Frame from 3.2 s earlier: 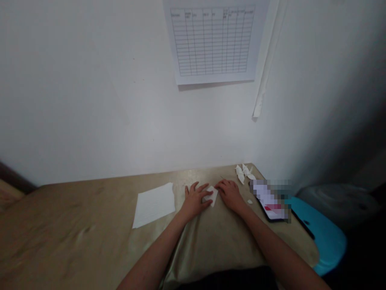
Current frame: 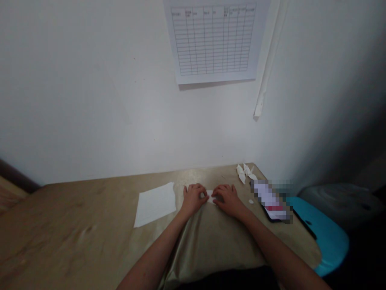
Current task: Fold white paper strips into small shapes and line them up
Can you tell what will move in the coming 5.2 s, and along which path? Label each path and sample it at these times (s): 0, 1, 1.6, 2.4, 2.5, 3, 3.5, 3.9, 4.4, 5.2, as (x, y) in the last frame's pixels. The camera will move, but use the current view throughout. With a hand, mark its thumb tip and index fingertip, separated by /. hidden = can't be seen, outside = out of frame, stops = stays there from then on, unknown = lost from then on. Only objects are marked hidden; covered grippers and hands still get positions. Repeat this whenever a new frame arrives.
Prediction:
left hand: (208, 197)/(207, 197) (210, 200)/(208, 198) (206, 198)/(207, 197) (204, 197)/(207, 192) (205, 196)/(207, 192) (207, 200)/(207, 195) (209, 211)/(207, 196) (211, 213)/(207, 195) (206, 200)/(207, 195) (205, 195)/(207, 194)

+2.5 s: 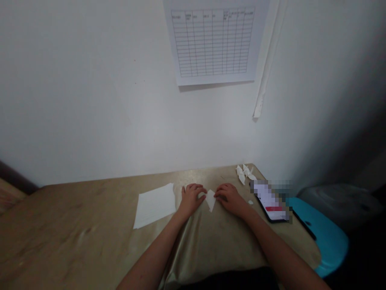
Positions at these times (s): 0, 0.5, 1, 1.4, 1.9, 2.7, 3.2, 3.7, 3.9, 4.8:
left hand: (204, 197)/(207, 193) (207, 201)/(207, 196) (209, 212)/(207, 197) (210, 214)/(207, 196) (206, 201)/(206, 196) (204, 196)/(206, 194) (205, 199)/(206, 195) (209, 210)/(207, 196) (209, 212)/(207, 196) (207, 202)/(209, 192)
right hand: (218, 199)/(214, 198) (218, 197)/(215, 196) (217, 197)/(215, 195) (217, 197)/(215, 195) (215, 206)/(215, 196) (219, 196)/(215, 195) (216, 199)/(215, 195) (213, 210)/(215, 195) (212, 211)/(215, 195) (215, 202)/(212, 194)

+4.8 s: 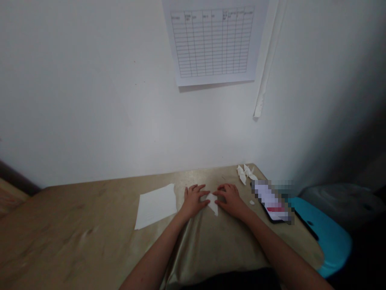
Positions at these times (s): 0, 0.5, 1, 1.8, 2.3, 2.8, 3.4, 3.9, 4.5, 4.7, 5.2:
left hand: (208, 202)/(210, 193) (209, 201)/(212, 192) (208, 200)/(212, 189) (210, 201)/(212, 194) (210, 201)/(212, 197) (210, 201)/(213, 198) (210, 202)/(211, 200) (210, 202)/(209, 199) (210, 201)/(208, 200) (210, 201)/(206, 200) (210, 201)/(212, 197)
right hand: (216, 202)/(213, 195) (217, 200)/(214, 195) (218, 197)/(217, 196) (215, 195)/(215, 193) (218, 197)/(215, 197) (217, 198)/(213, 199) (220, 201)/(213, 198) (219, 200)/(218, 199) (221, 199)/(221, 198) (221, 199)/(221, 198) (220, 199)/(215, 197)

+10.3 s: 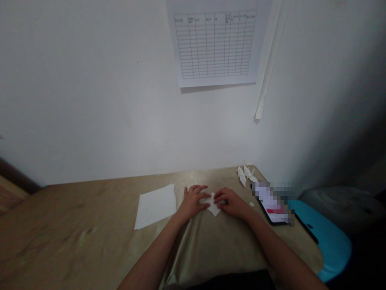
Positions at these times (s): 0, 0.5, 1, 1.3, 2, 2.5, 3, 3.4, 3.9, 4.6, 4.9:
left hand: (209, 206)/(212, 197) (211, 211)/(210, 206) (212, 211)/(211, 207) (212, 210)/(211, 207) (213, 211)/(211, 207) (214, 212)/(211, 204) (210, 206)/(210, 206) (211, 207)/(210, 207) (212, 209)/(211, 206) (216, 214)/(212, 203) (217, 210)/(212, 201)
right hand: (218, 206)/(213, 205) (218, 213)/(215, 205) (217, 215)/(215, 207) (218, 211)/(217, 210) (218, 209)/(217, 209) (218, 202)/(216, 204) (218, 207)/(217, 206) (218, 210)/(218, 208) (218, 210)/(217, 210) (217, 201)/(217, 202) (217, 197)/(217, 199)

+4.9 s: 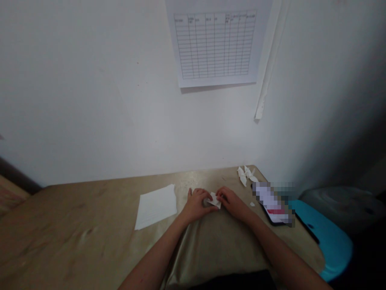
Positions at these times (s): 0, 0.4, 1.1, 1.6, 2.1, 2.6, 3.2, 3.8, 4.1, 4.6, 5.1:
left hand: (218, 210)/(213, 201) (216, 206)/(212, 199) (210, 202)/(211, 196) (209, 200)/(210, 192) (209, 199)/(210, 196) (207, 201)/(210, 192) (210, 200)/(210, 196) (208, 201)/(210, 194) (208, 201)/(211, 194) (210, 205)/(210, 195) (212, 209)/(210, 194)

